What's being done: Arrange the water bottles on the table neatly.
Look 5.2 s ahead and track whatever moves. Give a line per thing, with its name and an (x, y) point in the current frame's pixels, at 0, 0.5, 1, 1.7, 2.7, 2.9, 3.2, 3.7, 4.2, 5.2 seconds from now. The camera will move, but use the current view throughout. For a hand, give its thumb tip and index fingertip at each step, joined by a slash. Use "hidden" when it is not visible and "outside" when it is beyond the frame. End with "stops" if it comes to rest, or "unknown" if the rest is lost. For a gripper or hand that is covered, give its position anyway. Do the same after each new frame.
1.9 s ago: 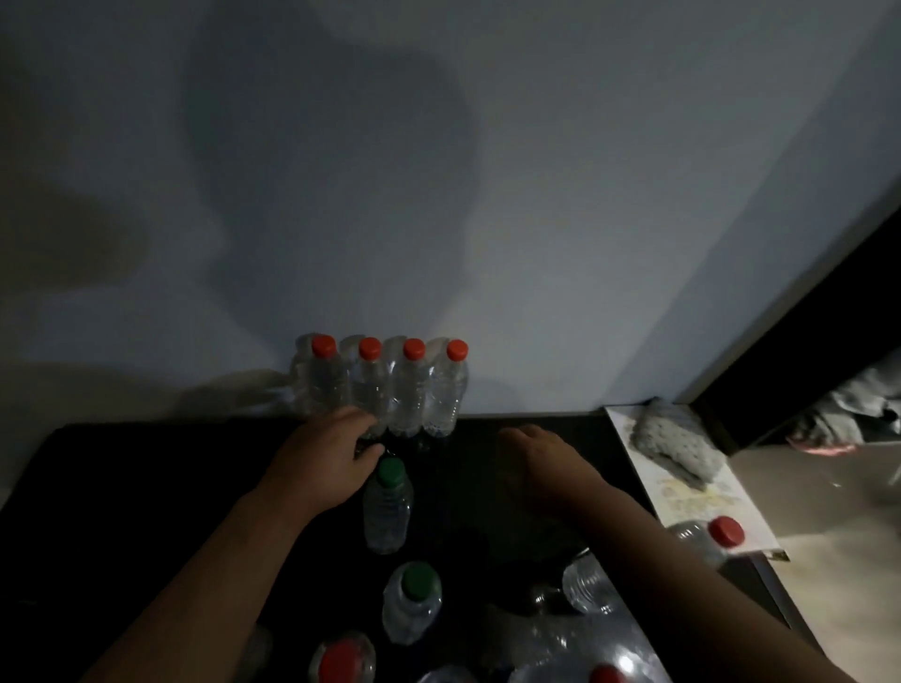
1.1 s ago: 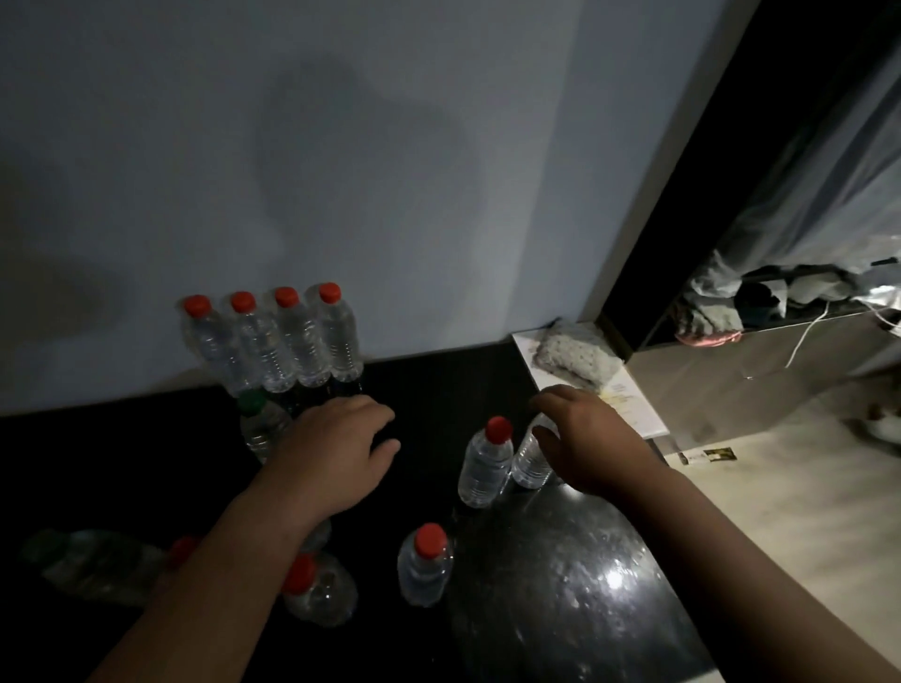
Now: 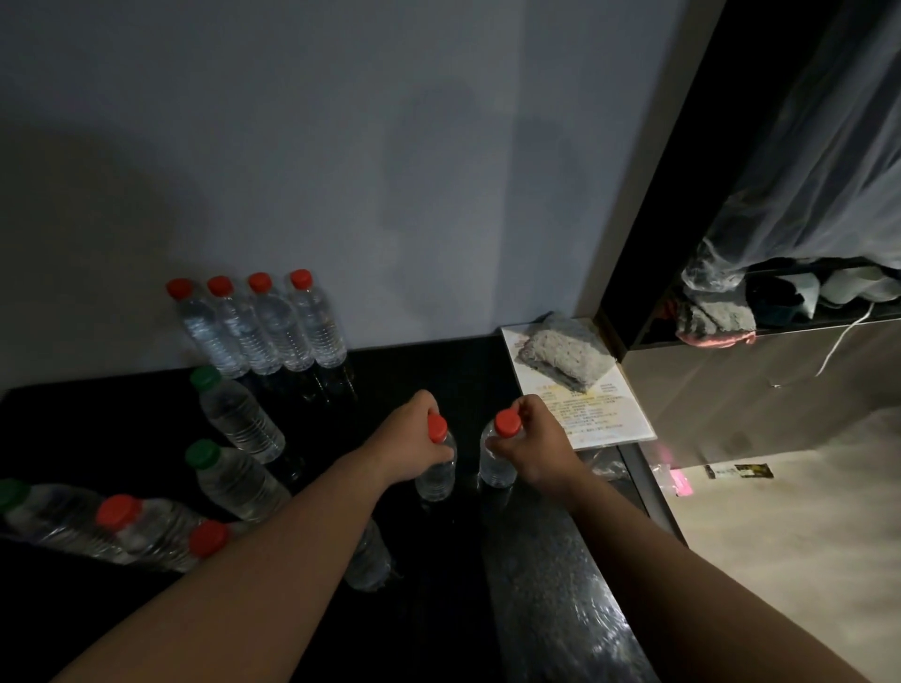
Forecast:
clear water bottle with red cap: (436, 460) (390, 410) (329, 349) (359, 324) (356, 320) (357, 321) (357, 319) (354, 317) stops
clear water bottle with red cap: (500, 451) (478, 416) (397, 335) (380, 302) (379, 302) (373, 300) (382, 311) stops
left hand: (453, 452)/(442, 424) (396, 394)/(375, 373) (328, 329)/(305, 316) (359, 295)/(343, 287) (354, 318)/(343, 262) (353, 322)/(339, 262) (352, 327)/(340, 266) (352, 327)/(339, 264) (351, 329)/(337, 267) (338, 344)/(337, 324)
right hand: (490, 439)/(505, 420) (476, 398)/(491, 381) (393, 317)/(409, 303) (376, 289)/(386, 277) (374, 316)/(387, 258) (366, 313)/(375, 274) (376, 337)/(385, 303) (374, 335)/(389, 312) (393, 378)/(420, 353) (398, 412)/(397, 377)

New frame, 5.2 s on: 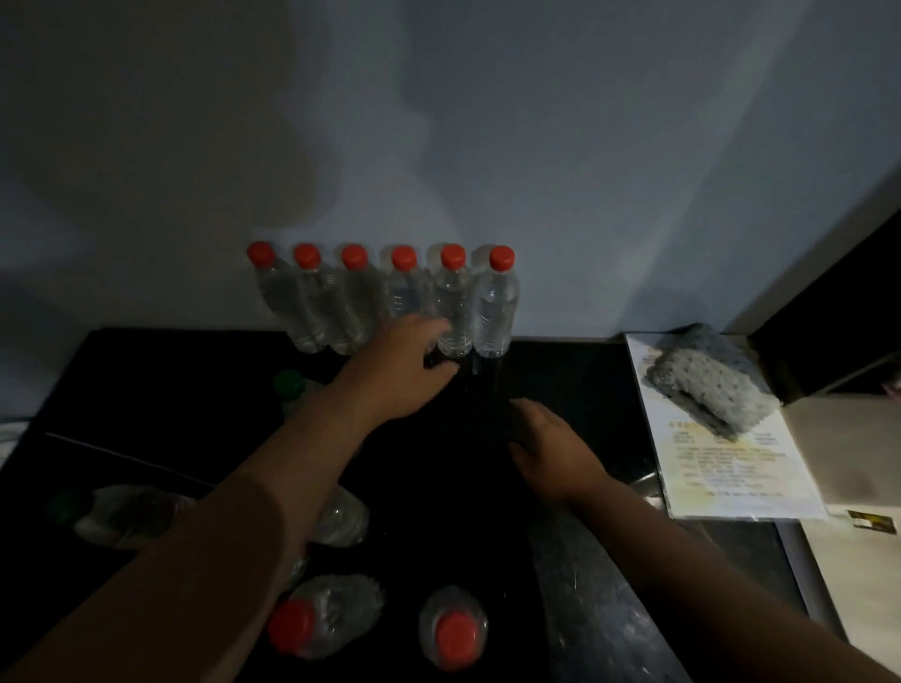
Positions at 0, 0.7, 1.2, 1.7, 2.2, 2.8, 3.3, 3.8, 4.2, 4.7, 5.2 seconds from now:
clear water bottle with red cap: (328, 615) (328, 615) (330, 620) (334, 608) (338, 606) (362, 587) (430, 449) (441, 348) (456, 340) (455, 333) (455, 330)
clear water bottle with red cap: (453, 628) (453, 628) (452, 634) (451, 629) (450, 630) (464, 610) (518, 462) (506, 358) (502, 339) stops
left hand: (455, 362)/(453, 332) (328, 647)/(331, 600) (312, 660)/(308, 620) (321, 643)/(313, 618) (322, 638)/(310, 618) (354, 656)/(346, 587) (441, 494)/(413, 437) (466, 361)/(439, 327) (481, 351)/(455, 314) (475, 346)/(463, 319) (479, 342)/(461, 308)
right hand: (511, 448)/(511, 399) (485, 610)/(463, 546) (452, 672)/(439, 594) (433, 653)/(453, 620) (436, 646)/(461, 623) (440, 641)/(471, 586) (497, 481)/(535, 428) (492, 359)/(513, 320) (483, 342)/(508, 302) (478, 347)/(507, 318) (477, 346)/(505, 315)

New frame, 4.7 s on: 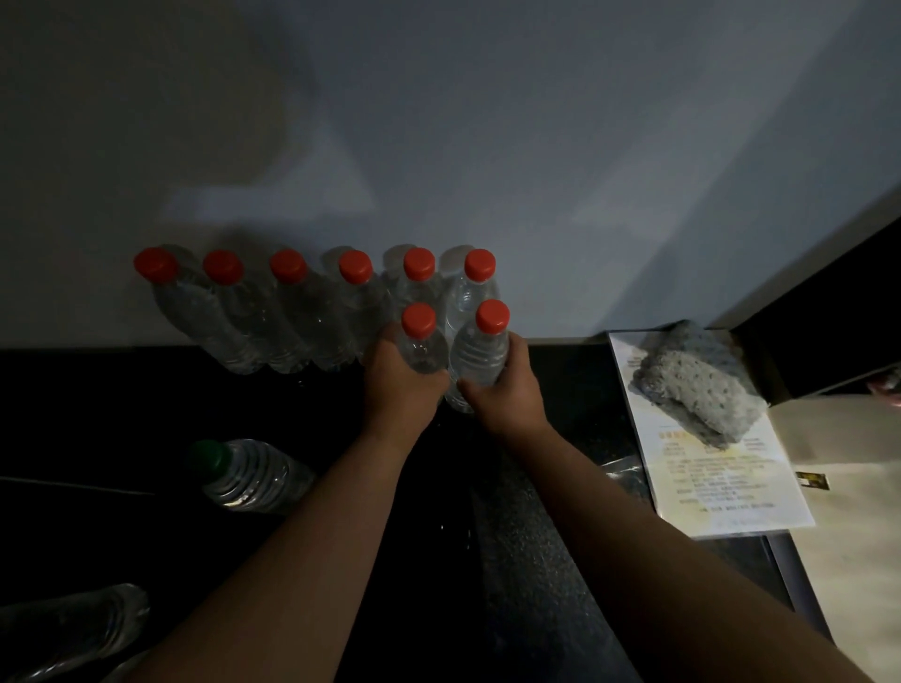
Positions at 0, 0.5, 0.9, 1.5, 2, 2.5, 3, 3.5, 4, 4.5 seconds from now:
clear water bottle with green cap: (68, 629) (68, 629) (68, 629) (68, 629) (68, 629) (68, 629) (68, 629) (39, 641) (16, 620) (148, 407)
clear water bottle with green cap: (251, 475) (251, 475) (251, 475) (251, 475) (251, 475) (251, 475) (251, 475) (251, 475) (236, 483) (227, 402)
left hand: (450, 370)/(432, 335) (454, 366)/(431, 325) (440, 368)/(384, 276) (272, 574)/(288, 495) outside outside outside outside outside (121, 399)/(102, 379)
right hand: (453, 372)/(486, 333) (452, 372)/(484, 329) (473, 373)/(492, 324) (386, 551)/(379, 537) outside outside outside/(196, 665) (173, 528)/(151, 430) (201, 474)/(214, 426) (199, 376)/(216, 341)

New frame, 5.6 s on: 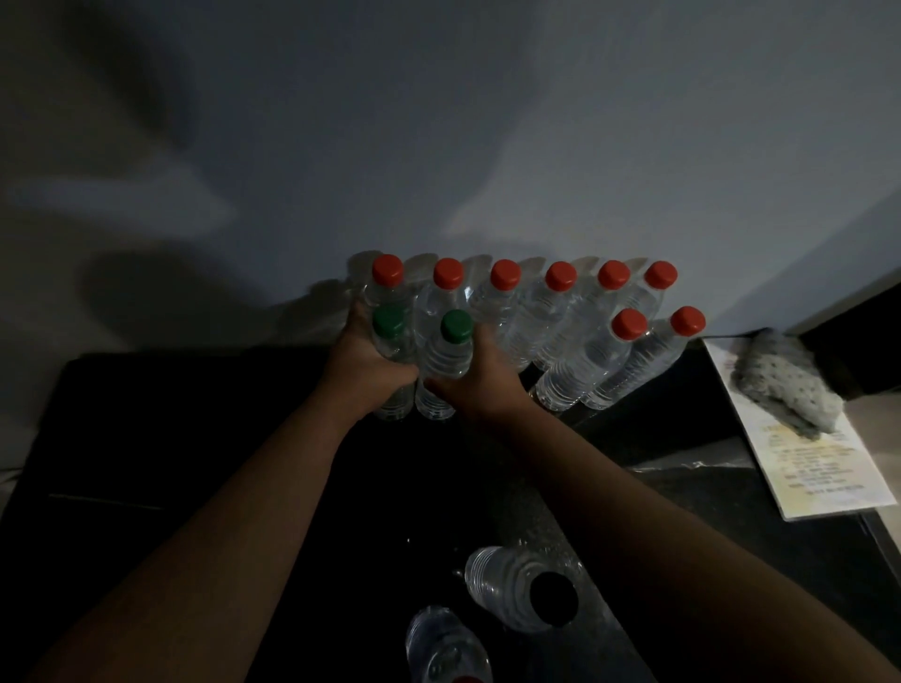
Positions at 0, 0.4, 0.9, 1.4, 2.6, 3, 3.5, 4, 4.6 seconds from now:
clear water bottle with green cap: (518, 589) (518, 589) (518, 589) (518, 589) (527, 602) (543, 578) (531, 452) (504, 377) (500, 363)
clear water bottle with red cap: (448, 649) (448, 649) (448, 649) (448, 649) (445, 657) (439, 605) (426, 461) (430, 430) (426, 428)
left hand: (436, 364)/(399, 296) (425, 354)/(399, 310) (421, 388)/(393, 319) (418, 398)/(385, 335) outside/(480, 649) (470, 638)/(482, 635) (454, 455)/(450, 430) (458, 417)/(450, 393) (454, 415)/(451, 388)
right hand: (420, 375)/(452, 330) (422, 369)/(451, 319) (431, 385)/(456, 322) (433, 391)/(453, 342) (533, 621)/(529, 553) (546, 571)/(549, 530) (538, 433)/(547, 399) (501, 358)/(506, 330) (478, 378)/(500, 316)

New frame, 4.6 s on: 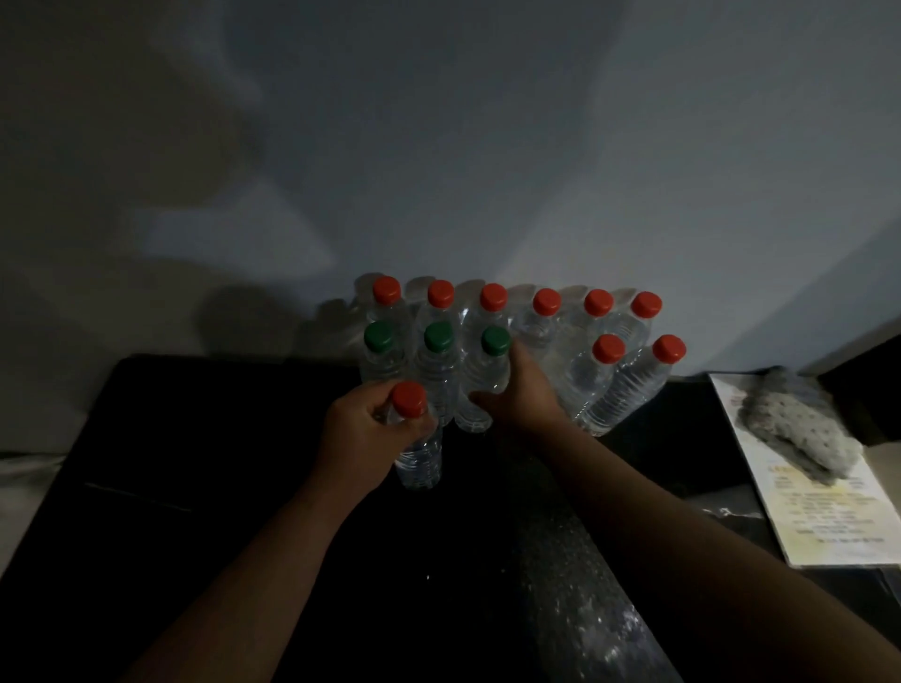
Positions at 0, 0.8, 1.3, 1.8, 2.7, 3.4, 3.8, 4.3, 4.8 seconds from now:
clear water bottle with green cap: (484, 379) (501, 392) stops
clear water bottle with red cap: (414, 435) (483, 432) (549, 392) (532, 383) (528, 392) stops
left hand: (434, 422)/(429, 394) (510, 418)/(505, 404) (598, 393)/(576, 378) (570, 372)/(554, 350) (533, 361)/(504, 360) (551, 397)/(430, 403) (455, 417)/(349, 428) (434, 392)/(389, 340) (424, 390)/(397, 348)
right hand: (465, 392)/(490, 336) (614, 379)/(612, 352) (599, 363)/(602, 327) (597, 364)/(600, 327) (594, 368)/(597, 318) (550, 383)/(540, 318) (530, 388)/(516, 309) (486, 379)/(471, 321) (439, 354)/(436, 324)

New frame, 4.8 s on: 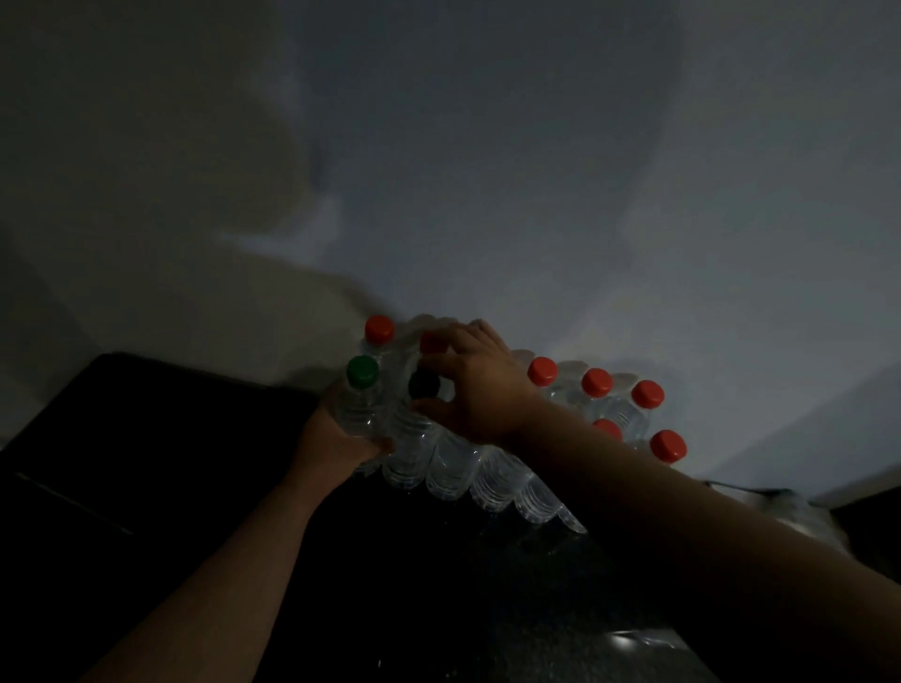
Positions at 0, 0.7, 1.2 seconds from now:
left hand: (398, 443)/(378, 393) (576, 475)/(573, 357) (570, 468)/(568, 356)
right hand: (417, 405)/(422, 373) (603, 453)/(621, 374) (601, 454)/(619, 376)

